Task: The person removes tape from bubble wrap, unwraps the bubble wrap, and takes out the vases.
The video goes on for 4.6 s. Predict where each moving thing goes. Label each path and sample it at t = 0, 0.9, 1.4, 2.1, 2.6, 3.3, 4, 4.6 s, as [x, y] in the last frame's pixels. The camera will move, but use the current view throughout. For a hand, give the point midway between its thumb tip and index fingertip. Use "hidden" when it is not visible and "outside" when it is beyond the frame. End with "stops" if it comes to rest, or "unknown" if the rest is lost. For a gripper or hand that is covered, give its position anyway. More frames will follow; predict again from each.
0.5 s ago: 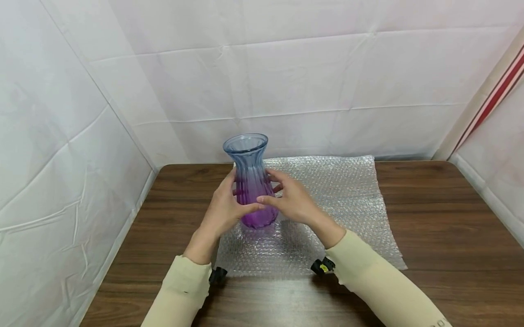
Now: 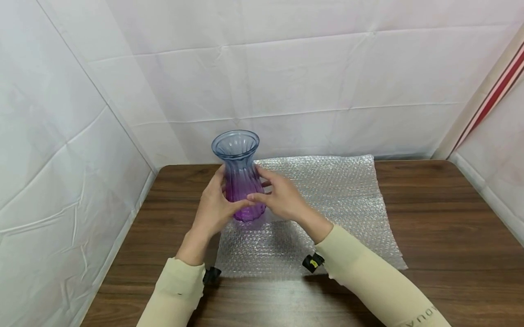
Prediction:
blue and purple glass vase: [242, 177] [223, 175] [209, 172] [202, 170] [198, 167] [195, 167] [192, 165] [191, 165]
left hand: [243, 180] [227, 178] [214, 175] [206, 172] [202, 168] [200, 169] [198, 167] [195, 168]
right hand: [254, 179] [237, 173] [228, 172] [222, 173] [223, 172] [220, 176] [218, 178] unknown

